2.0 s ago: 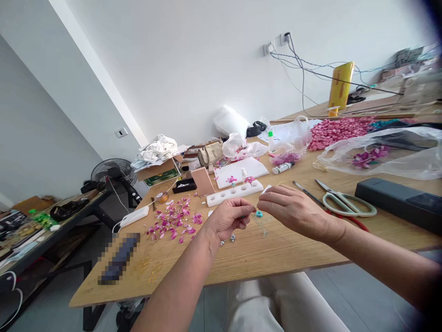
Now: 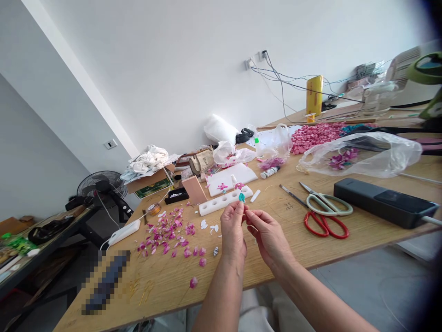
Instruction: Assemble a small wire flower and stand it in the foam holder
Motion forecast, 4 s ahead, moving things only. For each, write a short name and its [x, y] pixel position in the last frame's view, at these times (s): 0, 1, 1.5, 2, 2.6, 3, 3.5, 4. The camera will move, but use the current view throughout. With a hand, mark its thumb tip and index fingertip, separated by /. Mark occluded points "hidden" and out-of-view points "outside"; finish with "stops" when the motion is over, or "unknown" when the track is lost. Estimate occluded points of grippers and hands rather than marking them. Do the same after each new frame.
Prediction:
small teal wire flower: [242, 198] [245, 205] [243, 204] [245, 205] [250, 207] [252, 204] [260, 175] [253, 178]
left hand: [244, 201]/[245, 209] [243, 203]/[247, 210] [242, 202]/[243, 212] [247, 210]/[248, 215] [249, 215]/[250, 217] [251, 215]/[253, 219] [243, 216]/[246, 214] [246, 214]/[245, 205]
right hand: [245, 211]/[246, 217] [245, 205]/[249, 211] [242, 205]/[249, 212] [245, 204]/[250, 212] [244, 212]/[250, 217] [246, 211]/[252, 216] [251, 182]/[255, 185] [247, 183]/[247, 183]

